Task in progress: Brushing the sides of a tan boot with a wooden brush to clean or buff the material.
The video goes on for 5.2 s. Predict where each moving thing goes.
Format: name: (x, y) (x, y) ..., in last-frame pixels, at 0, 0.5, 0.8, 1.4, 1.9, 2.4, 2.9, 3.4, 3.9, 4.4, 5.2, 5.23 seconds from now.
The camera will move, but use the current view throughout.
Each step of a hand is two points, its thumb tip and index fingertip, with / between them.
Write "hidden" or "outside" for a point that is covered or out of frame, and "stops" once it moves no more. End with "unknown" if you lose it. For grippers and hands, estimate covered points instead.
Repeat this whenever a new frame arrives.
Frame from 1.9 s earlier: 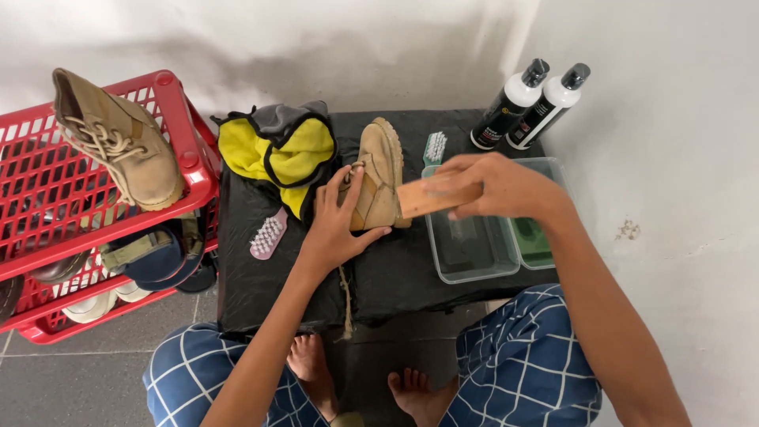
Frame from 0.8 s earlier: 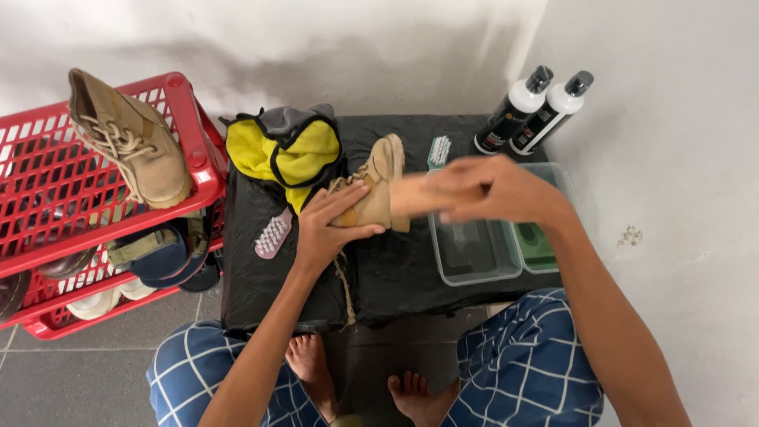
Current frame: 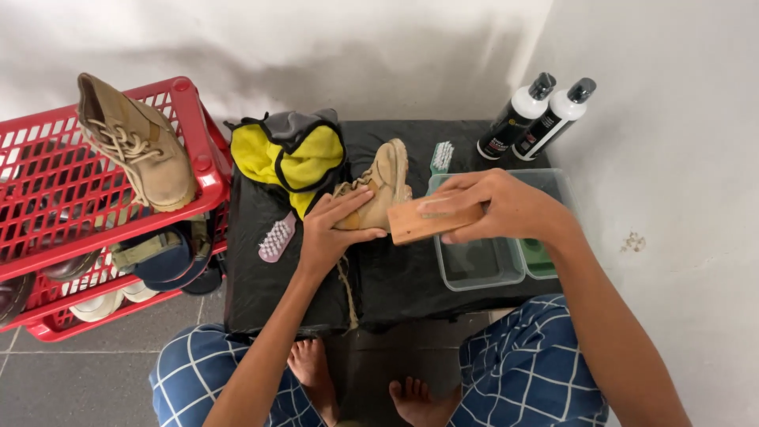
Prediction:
wooden shoe brush: (434, 217) (430, 228) (430, 225) (431, 231) (439, 217) (427, 224) (424, 233) (436, 216) (431, 204) (426, 203) (417, 230) (419, 228)
left hand: (380, 229)/(370, 190) (386, 233)/(369, 190) (385, 235)/(370, 194) (380, 223)/(366, 188) (374, 220)/(355, 184) (380, 223)/(362, 189) (382, 227)/(364, 190) (380, 229)/(363, 194) (370, 214)/(354, 186) stops
right hand: (444, 240)/(425, 215) (438, 251)/(434, 235) (434, 247)/(436, 232) (438, 260)/(442, 246) (450, 236)/(448, 230) (431, 232)/(437, 238) (434, 246)/(444, 243) (447, 234)/(458, 227) (437, 225)/(434, 212) (421, 225)/(416, 200) (434, 246)/(402, 232) (432, 241)/(413, 228)

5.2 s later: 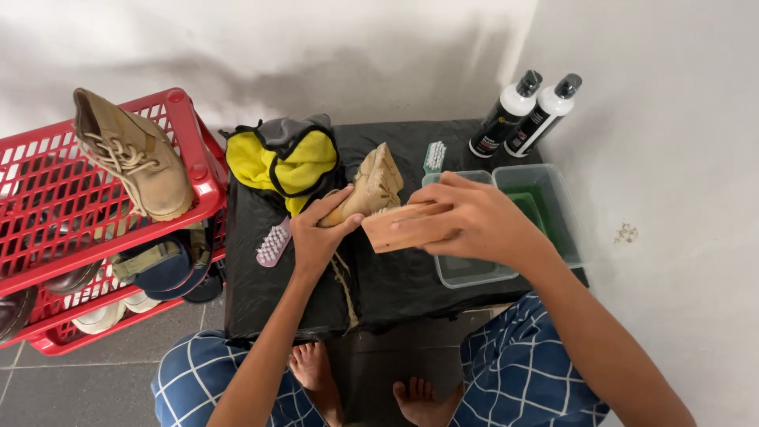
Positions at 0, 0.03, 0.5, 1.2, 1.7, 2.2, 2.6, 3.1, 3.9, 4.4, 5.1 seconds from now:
tan lace-up boot: (370, 190) (371, 190) (372, 192) (369, 185) (364, 184) (357, 183) (355, 183) (356, 181) (372, 186) (376, 193) (372, 201)
wooden shoe brush: (412, 227) (413, 224) (435, 199) (416, 220) (426, 208) (461, 163) (501, 173) (532, 215) (433, 203) (428, 220) (423, 204)
left hand: (368, 215)/(350, 186) (367, 214)/(350, 186) (370, 216)/(353, 188) (360, 209)/(346, 186) (353, 201)/(341, 184) (334, 193)/(334, 180) (324, 195)/(325, 176) (327, 199)/(328, 184) (380, 223)/(369, 189) (365, 216)/(360, 201) (375, 186)/(364, 168)
right hand: (429, 242)/(397, 228) (427, 237)/(407, 224) (435, 218)/(427, 198) (421, 228)/(424, 225) (433, 221)/(458, 225) (454, 194)/(459, 144) (528, 177)/(499, 154) (570, 205)/(513, 205) (428, 227)/(420, 194) (425, 240)/(414, 209) (429, 233)/(412, 197)

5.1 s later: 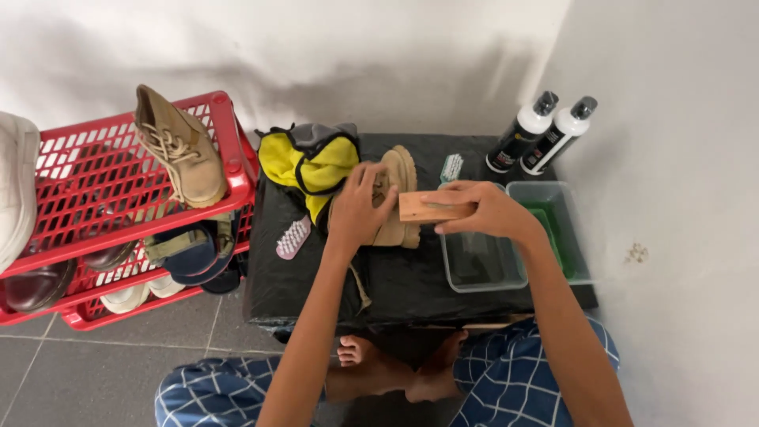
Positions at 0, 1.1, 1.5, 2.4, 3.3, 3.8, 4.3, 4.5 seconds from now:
wooden shoe brush: (436, 206) (437, 188) (430, 205) (435, 207) (435, 194) (433, 172) (425, 178) (434, 196)
left hand: (393, 187)/(383, 170) (394, 200)/(374, 174) (387, 194)/(372, 174) (389, 197)/(375, 176) (388, 197)/(374, 177) (387, 192)/(374, 179) (390, 188)/(374, 182) (390, 186)/(370, 164)
right hand: (441, 233)/(427, 199) (433, 213)/(430, 193) (432, 231)/(424, 204) (434, 232)/(425, 204) (433, 220)/(426, 190) (431, 192)/(424, 163) (424, 202)/(419, 175) (435, 221)/(425, 194)

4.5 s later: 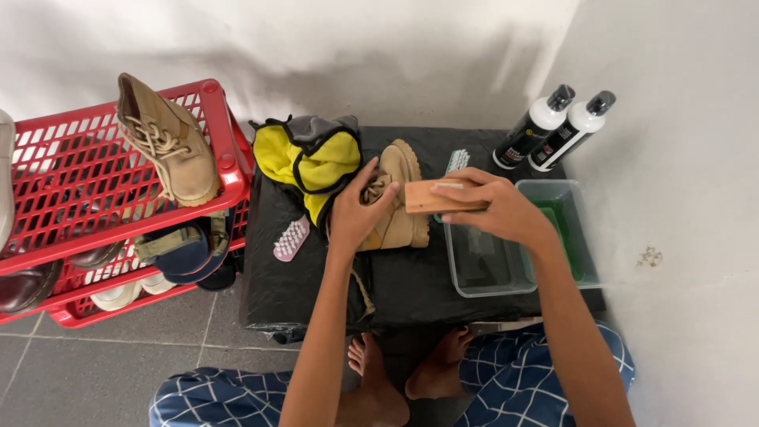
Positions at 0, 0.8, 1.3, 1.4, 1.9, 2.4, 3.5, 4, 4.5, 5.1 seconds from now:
wooden shoe brush: (445, 196) (440, 155) (435, 158) (434, 158) (428, 158) (425, 157) (426, 182) (427, 178) (419, 148) (417, 147)
right hand: (445, 222)/(435, 194) (438, 180)/(434, 153) (435, 171)/(436, 132) (435, 170)/(436, 131) (424, 168)/(424, 137) (422, 165)/(419, 141) (418, 191)/(423, 167) (415, 181)/(422, 156) (413, 148)/(421, 131) (412, 147)/(418, 130)

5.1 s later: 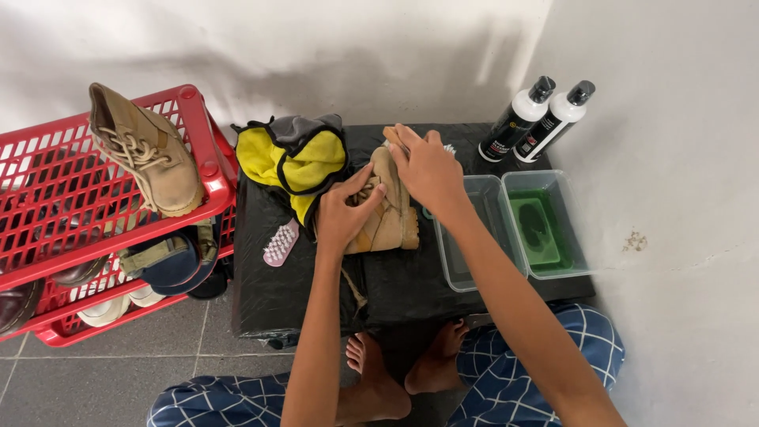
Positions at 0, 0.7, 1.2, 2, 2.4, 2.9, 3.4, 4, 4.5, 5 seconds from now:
wooden shoe brush: (398, 146) (409, 166) (412, 204) (431, 202) (431, 206) (437, 235) (531, 180) (523, 192) (502, 192) (438, 183)
right hand: (394, 147)/(399, 128) (407, 170)/(412, 148) (406, 217)/(413, 194) (422, 212)/(422, 184) (421, 228)/(419, 195) (431, 259)/(423, 223) (531, 178)/(538, 159) (514, 195)/(524, 172) (493, 206)/(499, 180) (431, 206)/(427, 173)

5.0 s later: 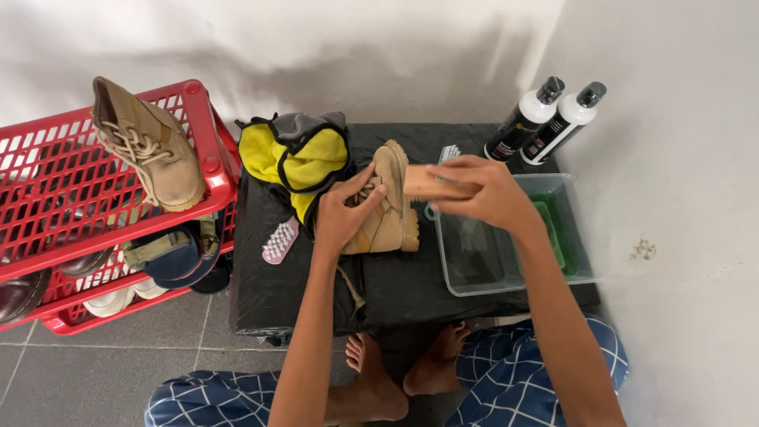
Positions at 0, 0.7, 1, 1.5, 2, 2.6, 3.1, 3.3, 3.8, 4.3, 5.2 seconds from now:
wooden shoe brush: (441, 184) (433, 188) (435, 206) (430, 211) (431, 220) (433, 209) (435, 186) (434, 209) (437, 194) (438, 221) (437, 204)
right hand: (433, 207)/(431, 173) (428, 218)/(423, 187) (432, 233)/(425, 201) (426, 246)/(420, 210) (424, 243)/(423, 218) (432, 238)/(416, 199) (432, 215)/(424, 175) (436, 235)/(422, 198) (436, 220)/(425, 190) (448, 244)/(429, 213) (441, 228)/(424, 196)

